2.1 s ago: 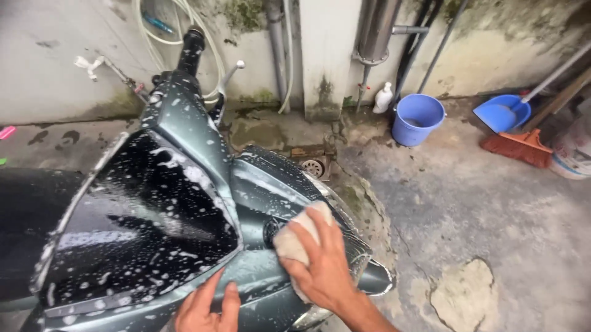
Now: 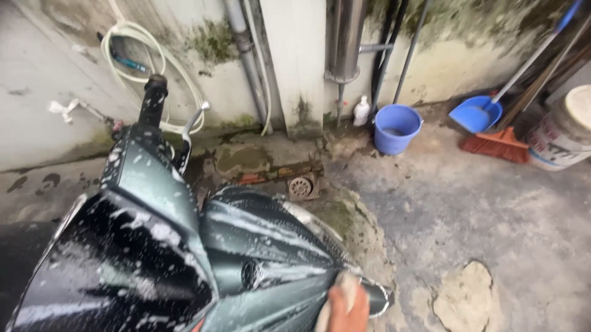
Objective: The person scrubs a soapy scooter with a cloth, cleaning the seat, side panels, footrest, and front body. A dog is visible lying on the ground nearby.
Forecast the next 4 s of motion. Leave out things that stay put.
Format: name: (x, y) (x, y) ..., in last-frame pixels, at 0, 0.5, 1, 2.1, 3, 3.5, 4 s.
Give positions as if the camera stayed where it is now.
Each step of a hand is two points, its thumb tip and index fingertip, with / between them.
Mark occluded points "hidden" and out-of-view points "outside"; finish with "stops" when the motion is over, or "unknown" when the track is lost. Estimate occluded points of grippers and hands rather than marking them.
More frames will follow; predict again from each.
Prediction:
white soapy cloth: (340, 297) (252, 209) (264, 232) (272, 322) outside outside (125, 249)
scooter handlebar with black visor and dashboard: hidden hidden (125, 275) (141, 272) (62, 328) (177, 244) (141, 242)
right hand: (334, 291)/(345, 276) (231, 198)/(243, 185) (250, 227)/(256, 205) outside/(273, 300) outside/(40, 308) outside/(92, 314) (90, 244)/(124, 204)

